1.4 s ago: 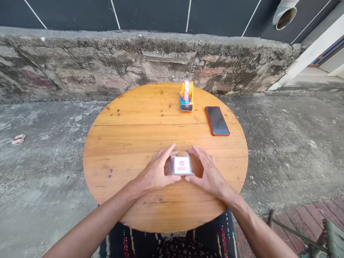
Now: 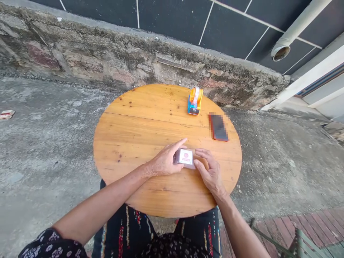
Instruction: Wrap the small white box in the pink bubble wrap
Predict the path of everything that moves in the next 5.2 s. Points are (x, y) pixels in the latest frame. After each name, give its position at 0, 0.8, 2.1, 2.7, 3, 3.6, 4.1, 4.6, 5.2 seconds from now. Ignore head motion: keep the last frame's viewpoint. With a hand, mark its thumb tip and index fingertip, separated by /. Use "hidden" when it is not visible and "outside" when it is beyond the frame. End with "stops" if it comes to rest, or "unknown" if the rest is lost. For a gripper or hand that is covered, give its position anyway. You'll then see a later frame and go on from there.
pink bubble wrap sheet: (185, 159) (183, 158) (182, 158) (183, 158) (181, 160) (180, 161) (182, 158) (184, 154) (186, 150)
left hand: (180, 165)/(187, 138) (180, 165)/(186, 136) (180, 164)/(185, 135) (184, 162)/(185, 138) (181, 147)/(182, 149) (181, 148)/(181, 151) (186, 158)/(183, 144) (185, 163)/(184, 135) (185, 168)/(186, 153)
right hand: (197, 161)/(195, 153) (191, 150)/(188, 151) (187, 148)/(185, 152) (187, 144)/(187, 149) (186, 144)/(187, 150) (187, 146)/(186, 149) (187, 147)/(186, 150) (194, 136)/(194, 139) (195, 123)/(195, 126)

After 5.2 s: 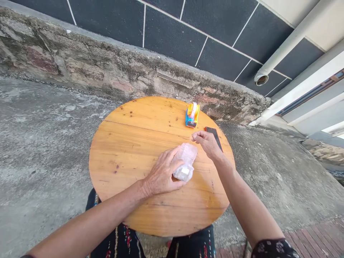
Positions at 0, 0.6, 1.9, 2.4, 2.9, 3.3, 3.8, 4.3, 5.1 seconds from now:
pink bubble wrap sheet: (185, 161) (185, 162) (186, 159) (186, 158) (186, 158) (181, 155) (179, 153) (178, 153) (181, 165)
left hand: (184, 180)/(186, 165) (184, 188)/(186, 178) (174, 140)/(173, 143) (185, 144)/(177, 147) (177, 151)/(175, 152) (164, 145)/(161, 147) (161, 147)/(158, 149) stops
right hand: (194, 136)/(193, 138) (188, 131)/(189, 134) (201, 144)/(200, 150) (199, 147)/(198, 151) (202, 147)/(201, 151) (203, 146)/(201, 150) (199, 145)/(196, 145) (192, 161)/(189, 153) (193, 216)/(188, 209)

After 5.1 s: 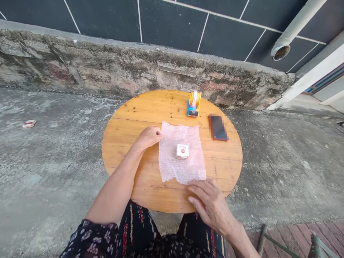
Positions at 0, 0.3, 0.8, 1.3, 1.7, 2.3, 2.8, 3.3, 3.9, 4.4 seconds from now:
small white box with red logo: (183, 151) (183, 151) (183, 151) (204, 152) (219, 154) stops
right hand: (193, 197)/(187, 191) (180, 183)/(171, 180) (189, 161)/(188, 147) (205, 158)/(208, 143) (220, 160)/(223, 146) (186, 164)/(184, 154) (185, 165)/(183, 158) (186, 164)/(184, 156) (179, 139)/(178, 133) (182, 138)/(179, 133)

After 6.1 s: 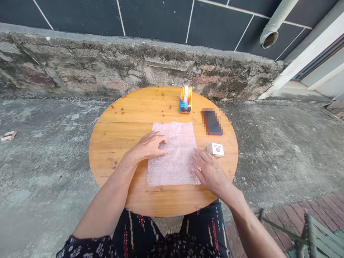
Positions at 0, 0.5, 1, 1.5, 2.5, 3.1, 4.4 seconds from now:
small white box with red logo: (216, 150) (216, 150) (216, 150) (216, 150) (216, 150) (216, 150) (177, 151)
left hand: (165, 151)/(164, 146) (167, 151)/(168, 148) (154, 176)/(158, 168) (165, 165)/(168, 162) (163, 166)/(165, 161) stops
right hand: (194, 167)/(190, 156) (176, 164)/(175, 152) (178, 166)/(178, 152) (178, 165)/(178, 152) (179, 162)/(174, 154) (183, 155)/(182, 148) (178, 157)/(173, 144)

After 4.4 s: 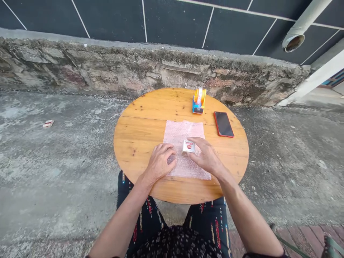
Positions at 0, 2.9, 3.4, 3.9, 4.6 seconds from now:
right hand: (189, 151)/(186, 139) (194, 182)/(186, 176) (189, 154)/(184, 141) stops

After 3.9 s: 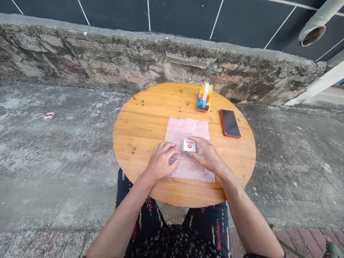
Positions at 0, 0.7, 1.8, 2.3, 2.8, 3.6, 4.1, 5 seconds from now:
left hand: (176, 160)/(179, 155) (176, 160)/(179, 155) (175, 159)/(178, 155) (175, 159)/(178, 155) (173, 157)/(177, 152) (174, 157)/(176, 154) (184, 164)/(188, 167) (186, 160)/(189, 163)

